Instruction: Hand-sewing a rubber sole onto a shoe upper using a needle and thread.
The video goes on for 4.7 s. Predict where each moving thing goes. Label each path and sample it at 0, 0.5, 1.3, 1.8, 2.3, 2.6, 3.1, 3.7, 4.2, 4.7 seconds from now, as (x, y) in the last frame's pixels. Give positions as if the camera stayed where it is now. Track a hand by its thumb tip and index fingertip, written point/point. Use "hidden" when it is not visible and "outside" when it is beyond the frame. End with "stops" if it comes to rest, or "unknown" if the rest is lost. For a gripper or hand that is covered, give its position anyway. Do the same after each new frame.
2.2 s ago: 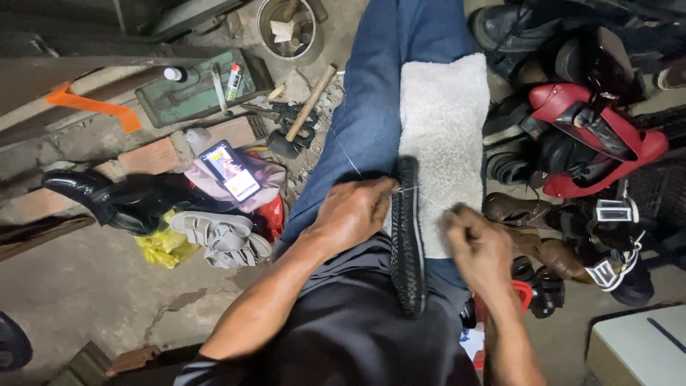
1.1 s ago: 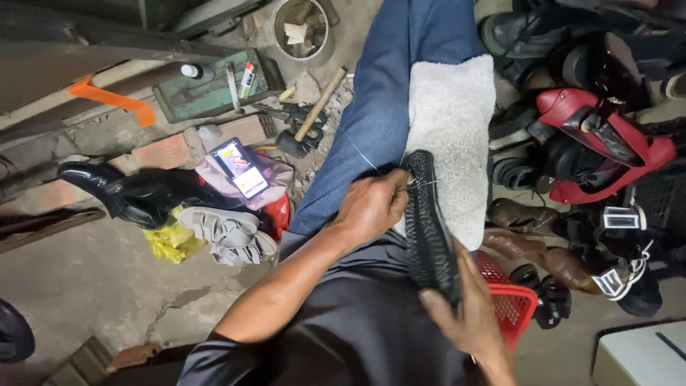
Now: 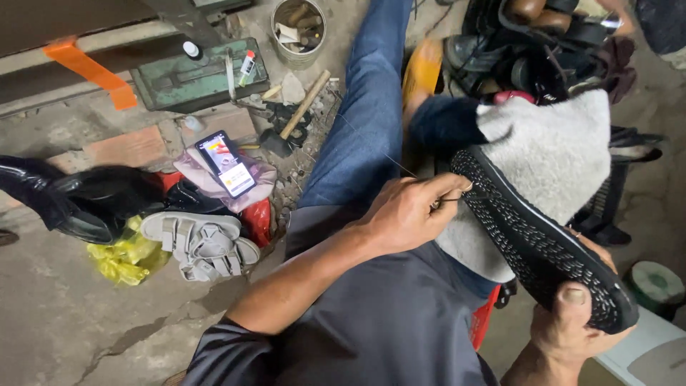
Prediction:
black rubber sole with white stitch pattern: (536, 238) (548, 190) (602, 234) (567, 202) (561, 208) (584, 204) (559, 227) (567, 234) (483, 188) (456, 191)
wooden-handled stitching awl: (454, 195) (464, 162) (506, 189) (542, 155) (534, 167) (531, 170) (521, 179) hidden hidden hidden
white sewing thread: (402, 167) (392, 133) (465, 128) (517, 124) stops
left hand: (448, 199)/(464, 188) (458, 170)/(468, 159) (497, 190)/(510, 180) (520, 174)/(541, 154) (501, 185)/(538, 162) (500, 189)/(532, 166) (509, 189)/(529, 172) (503, 201)/(532, 184) (433, 158)/(447, 148) (435, 148)/(436, 150)
right hand: (572, 285)/(564, 245) (620, 222)/(626, 220) (580, 229)/(592, 218) (562, 203)/(556, 201) (547, 208)/(553, 206) (559, 204)/(534, 215) (533, 218)/(528, 208) (537, 239)/(566, 229) (480, 236)/(486, 193) (481, 161)/(497, 140)

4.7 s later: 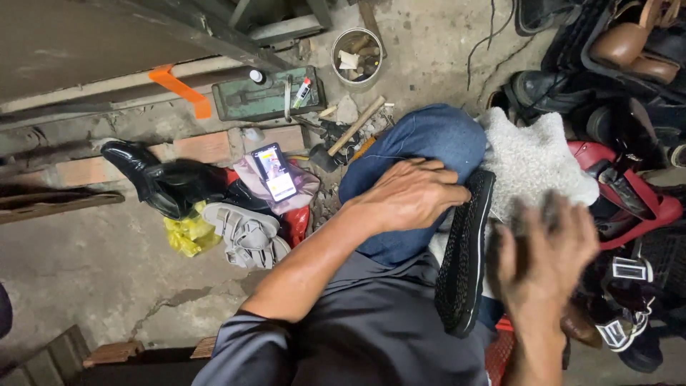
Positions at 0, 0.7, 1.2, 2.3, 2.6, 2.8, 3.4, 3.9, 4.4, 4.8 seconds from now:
black rubber sole with white stitch pattern: (465, 252) (460, 258) (458, 254) (464, 251) (464, 251) (464, 251) (464, 263) (467, 256) (510, 266) (514, 234)
wooden-handled stitching awl: hidden hidden hidden (416, 196) (431, 217) (436, 222) (439, 234) (458, 224) (482, 222) (253, 180)
white sewing thread: (386, 158) (391, 156) (398, 159) (424, 180) (428, 182) (428, 187) (428, 177) (423, 172) (420, 168) (396, 167)
left hand: (450, 203)/(452, 205) (450, 213)/(451, 209) (450, 210)/(448, 210) (428, 202)/(415, 201) (433, 215)/(439, 203) (436, 222)/(431, 220) (446, 225)/(424, 228) (437, 209)/(465, 192) (475, 216)/(475, 211) (248, 144)/(241, 166)
right hand: (499, 228)/(522, 208) (487, 245)/(489, 227) (494, 246)/(509, 208) (523, 294)/(519, 299) (517, 266)/(501, 276) (475, 271)/(510, 218) (477, 268)/(478, 236) (472, 312)/(499, 267) (529, 309)/(537, 272) (517, 272)/(529, 234)

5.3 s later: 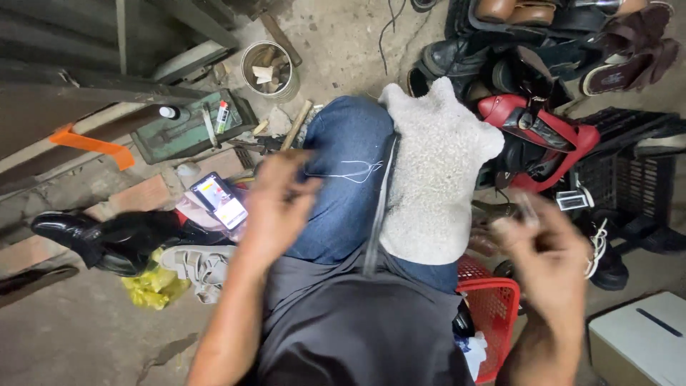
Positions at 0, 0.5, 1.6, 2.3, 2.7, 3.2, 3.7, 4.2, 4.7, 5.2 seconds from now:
black rubber sole with white stitch pattern: (381, 206) (381, 206) (411, 206) (450, 204) (467, 201) stops
wooden-handled stitching awl: (272, 205) (359, 193) (396, 196) (383, 175) (211, 174) hidden hidden hidden hidden hidden
white sewing thread: (352, 172) (367, 170) (331, 174) (359, 173) stops
left hand: (309, 184)/(308, 160) (349, 185)/(346, 185) (384, 195)/(386, 182) (378, 184)/(386, 177) (217, 178)/(216, 166) (235, 233)/(225, 202) (236, 229)/(226, 199) (243, 230)/(224, 200) (255, 240)/(256, 245) (260, 238)/(251, 240)
right hand: (498, 224)/(509, 192) (404, 186)/(408, 164) (413, 285)/(437, 222) (448, 227)/(455, 220) (479, 231)/(484, 226) (487, 233)/(496, 227) (488, 236)/(502, 227) (488, 236)/(504, 227) (486, 235)/(498, 227) (483, 235)/(492, 228)

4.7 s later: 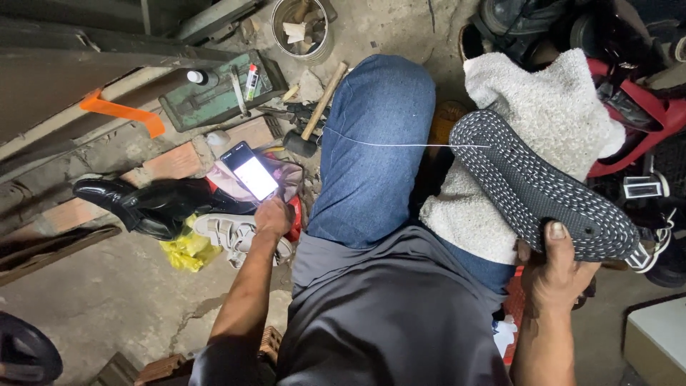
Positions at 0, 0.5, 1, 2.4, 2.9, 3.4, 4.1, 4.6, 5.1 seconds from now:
black rubber sole with white stitch pattern: (538, 190) (540, 190) (540, 189) (597, 220) (613, 225) (573, 246) (484, 215) (477, 236) (457, 228)
white sewing thread: (402, 145) (402, 145) (402, 145) (402, 145) (402, 145) (402, 145) (444, 157) (413, 145) (385, 135)
left hand: (284, 209)/(286, 215) (290, 207)/(281, 209) (290, 222)/(287, 222) (455, 221)/(497, 195) (458, 221)/(500, 192) (460, 203)/(494, 187) (418, 167)/(430, 162) (433, 179)/(425, 180) (428, 189)/(422, 182)
right hand: (552, 227)/(566, 217) (549, 227)/(559, 218) (548, 225)/(556, 219) (575, 247)/(584, 232) (576, 253)/(580, 243) (497, 255)/(533, 220) (499, 185)/(534, 157) (467, 205)/(477, 197) (455, 198)/(450, 181)

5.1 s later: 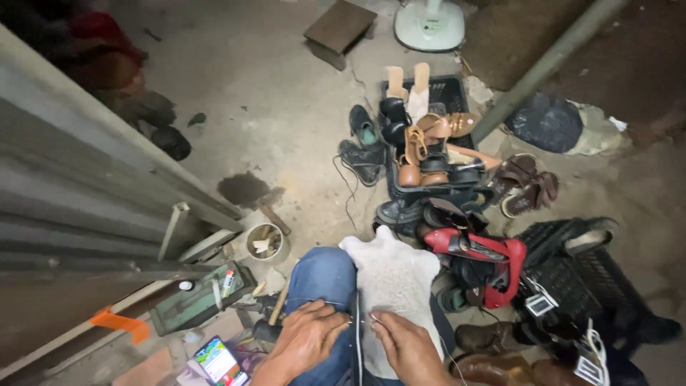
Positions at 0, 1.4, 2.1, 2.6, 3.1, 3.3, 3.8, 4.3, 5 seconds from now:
black rubber sole with white stitch pattern: (358, 338) (367, 331) (362, 348) (368, 342) (368, 338) (359, 334) (359, 334) (359, 334) (368, 349)
wooden-handled stitching awl: hidden (316, 303) (342, 373) (356, 326) (257, 345) outside (236, 365) (335, 342) (352, 334)
white sewing thread: (327, 301) (341, 293) (339, 336) (321, 300) (314, 325) (288, 338) (336, 310) (312, 309) (321, 322)
left hand: (349, 325)/(348, 323) (320, 307)/(321, 295) (343, 356)/(323, 375) (341, 317)/(353, 295) (245, 354)/(249, 352) (93, 355)/(96, 369) (326, 322)/(324, 295) (339, 334)/(341, 304) (340, 347)/(355, 323)
right hand: (374, 330)/(369, 319) (396, 362)/(399, 343) (363, 359)/(364, 322) (382, 362)/(373, 342) (375, 353)/(375, 333) (428, 326)/(430, 335) (366, 329)/(362, 304) (393, 340)/(399, 351) (405, 373)/outside

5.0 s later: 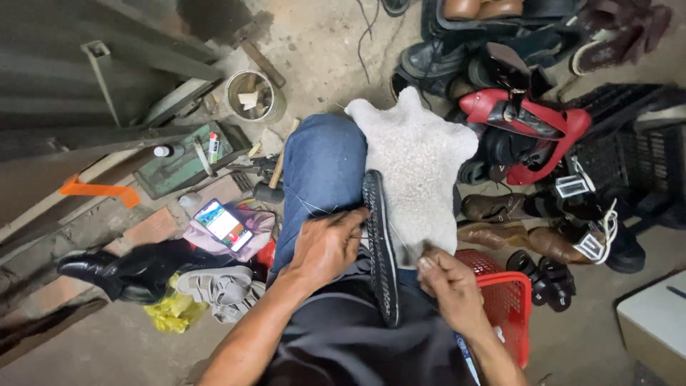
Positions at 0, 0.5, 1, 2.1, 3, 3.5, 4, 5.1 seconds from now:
black rubber sole with white stitch pattern: (382, 247) (443, 222) (460, 223) (468, 228) (376, 228) (374, 223) (379, 215) (416, 219)
wooden-handled stitching awl: (362, 222) (368, 201) (405, 211) (403, 204) hidden hidden hidden (344, 209)
white sewing thread: (327, 209) (312, 205) (312, 205) (312, 205) (401, 197) (379, 201) (371, 194) (352, 193)
left hand: (349, 234)/(367, 210) (358, 221)/(370, 195) (387, 234)/(401, 221) (377, 229)/(407, 215) (350, 197)/(359, 200) (348, 192)/(363, 193) (352, 185)/(364, 188) (362, 211)/(341, 211)
right hand: (419, 267)/(414, 281) (494, 246)/(486, 236) (512, 236)/(508, 248) (444, 247)/(451, 235) (463, 217)/(474, 195) (398, 227)/(392, 230) (388, 204)/(381, 182) (391, 258)/(414, 191)

